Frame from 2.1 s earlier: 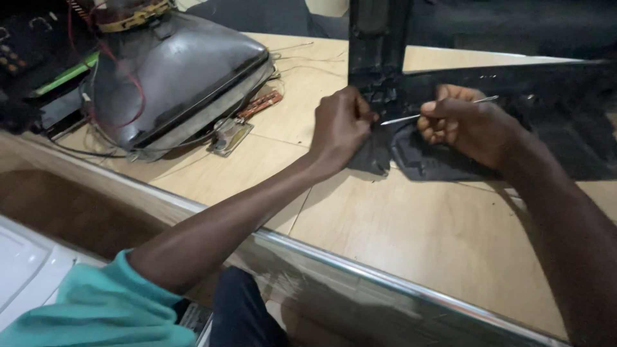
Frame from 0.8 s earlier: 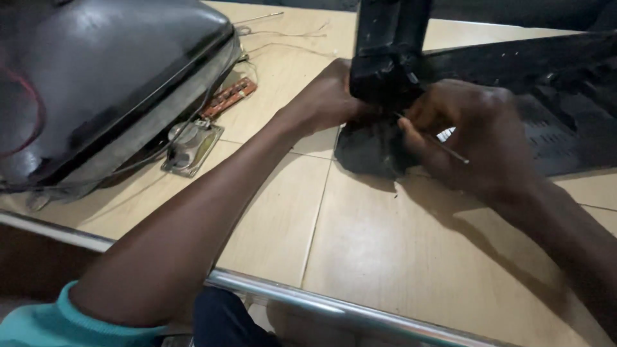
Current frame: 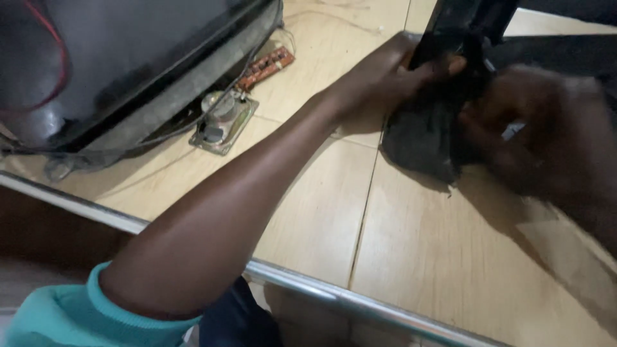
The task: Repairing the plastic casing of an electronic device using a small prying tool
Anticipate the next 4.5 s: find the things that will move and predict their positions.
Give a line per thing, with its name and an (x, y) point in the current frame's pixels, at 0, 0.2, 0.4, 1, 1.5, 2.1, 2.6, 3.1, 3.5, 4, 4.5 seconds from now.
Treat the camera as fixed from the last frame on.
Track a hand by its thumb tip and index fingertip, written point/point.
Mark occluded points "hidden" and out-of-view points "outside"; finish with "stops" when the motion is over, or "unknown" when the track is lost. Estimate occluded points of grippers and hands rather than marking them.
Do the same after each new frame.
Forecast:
thin metal prying tool: hidden hidden hidden (474, 139) (512, 131) (491, 128) (528, 111) (568, 92) (574, 89) (570, 95) (569, 96)
black cloth rag: (424, 137) (425, 140) (426, 138) (431, 133) (431, 129) (427, 126) (430, 135) (417, 132) (438, 137) (401, 126) (412, 127)
black plastic TV casing: (588, 60) (605, 72) (609, 72) outside outside outside outside outside outside stops
left hand: (468, 63)/(456, 82) (461, 65)/(429, 81) (466, 65)/(437, 81) (478, 53)/(437, 68) (470, 54)/(440, 69) (471, 62)/(446, 79) (475, 65)/(463, 72) (429, 105)/(442, 80) (445, 106)/(412, 93) (385, 94)/(392, 88) (442, 83)/(435, 55)
right hand: (470, 120)/(494, 136) (465, 129)/(476, 132) (462, 133)/(479, 138) (470, 104)/(481, 111) (484, 114)/(509, 129) (479, 107)/(495, 122) (525, 110)/(553, 114) (526, 93)/(558, 95) (532, 91)/(574, 92) (536, 93)/(570, 92) (529, 98)/(570, 98)

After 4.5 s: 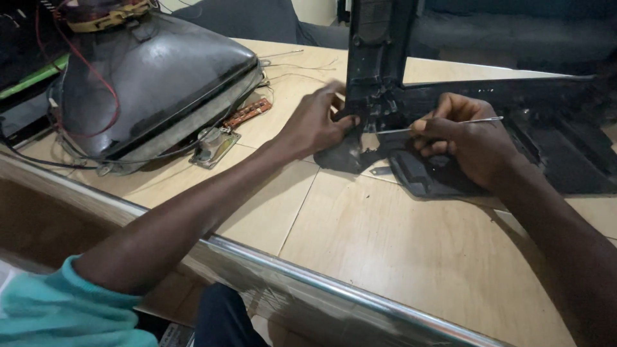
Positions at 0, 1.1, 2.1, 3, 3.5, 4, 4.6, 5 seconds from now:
thin metal prying tool: (439, 125) (390, 137) (417, 132) (402, 136) (388, 150) (374, 157) (447, 120) (430, 120)
black cloth rag: (342, 152) (342, 150) (335, 152) (346, 151) (348, 152) (346, 157) (355, 159) (352, 155)
black plastic TV casing: (503, 98) (491, 100) (488, 112) (483, 113) (449, 111) (431, 99) (431, 100) (494, 107)
left hand: (357, 120)/(352, 102) (356, 104)/(366, 105) (341, 134)/(330, 128) (356, 118)/(366, 109) (354, 120)/(348, 118) (350, 121)/(352, 122) (365, 116)/(358, 105) (365, 112)/(353, 106)
right hand: (414, 128)/(439, 127) (368, 125)/(382, 134) (386, 127)/(404, 132) (380, 124)/(397, 134) (370, 127)/(382, 135) (348, 135)/(371, 148) (412, 115)/(421, 134) (403, 109)/(422, 118)

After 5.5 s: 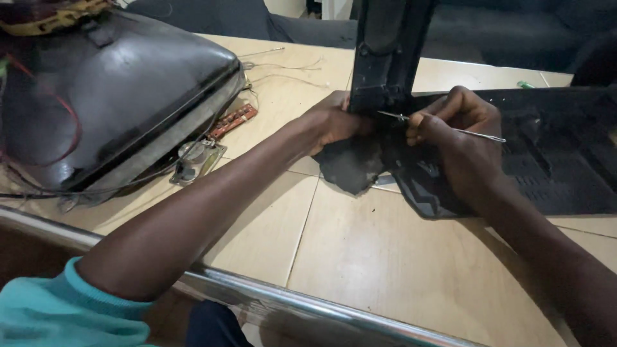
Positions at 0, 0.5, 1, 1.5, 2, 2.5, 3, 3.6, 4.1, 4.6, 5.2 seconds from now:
thin metal prying tool: (443, 126) (446, 124) (445, 126) (448, 128) (445, 128) (450, 126) (429, 155) (426, 154) (418, 159) (428, 156) (401, 177)
black cloth rag: (351, 163) (350, 160) (357, 163) (344, 184) (365, 179) (356, 175) (360, 177) (361, 182) (358, 183) stops
black plastic TV casing: (511, 114) (517, 112) (522, 113) (522, 112) (522, 112) (529, 114) (512, 113) (509, 111) (508, 111) (507, 112) (494, 112)
left hand: (371, 131)/(380, 120) (373, 127)/(374, 126) (368, 138)/(394, 122) (339, 157)/(342, 141) (378, 144)/(363, 123) (384, 147)/(380, 122) (380, 143)/(381, 120) (384, 146)/(381, 125) (380, 149)/(378, 131) (370, 137)/(375, 138) (362, 133)/(357, 138)
right hand: (411, 117)/(431, 126) (416, 115)/(436, 122) (414, 116)/(434, 124) (420, 119)/(434, 128) (419, 119)/(431, 124) (425, 112)/(439, 120) (401, 144)/(415, 152) (397, 143)/(409, 155) (394, 143)/(407, 158) (400, 140)/(410, 156) (384, 153)/(398, 161)

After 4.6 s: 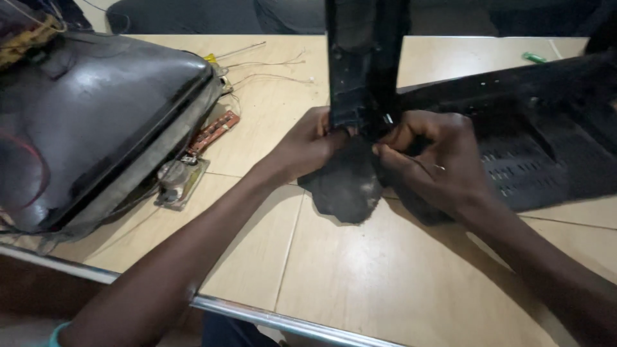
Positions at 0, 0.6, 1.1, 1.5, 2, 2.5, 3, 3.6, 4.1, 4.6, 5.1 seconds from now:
thin metal prying tool: (410, 157) (386, 178) (395, 174) (398, 171) (392, 169) (386, 166) (438, 136) (416, 150) (409, 157) (376, 182) (383, 188)
black plastic TV casing: (496, 100) (480, 104) (482, 105) (481, 102) (484, 104) (486, 105) (514, 98) (495, 99) (489, 99) (485, 102) (481, 103)
left hand: (354, 134)/(359, 135) (344, 133)/(337, 139) (352, 134)/(352, 135) (351, 130)/(341, 134) (351, 130)/(344, 135) (355, 129)/(345, 137) (351, 131)/(353, 137) (365, 145)/(361, 134) (364, 145)/(363, 135) (347, 133)/(348, 136) (342, 135)/(334, 138)
right hand: (379, 142)/(391, 158) (367, 154)/(381, 162) (375, 157)/(392, 165) (371, 153)/(393, 167) (369, 163)/(366, 162) (365, 153)/(385, 166) (394, 136)/(417, 141) (382, 140)/(404, 153) (381, 148)/(399, 157) (377, 175)/(374, 180) (385, 175)/(377, 182)

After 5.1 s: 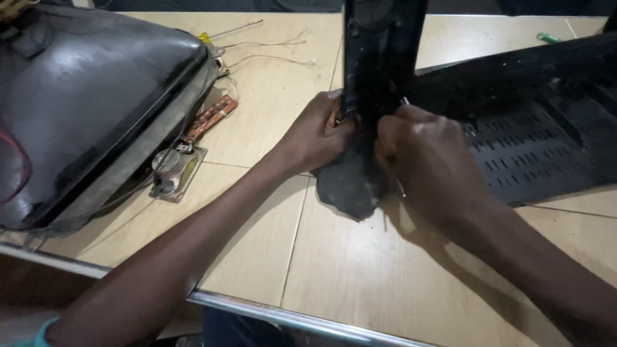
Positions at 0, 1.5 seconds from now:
right hand: (397, 162)/(390, 169) (379, 146)/(388, 150)

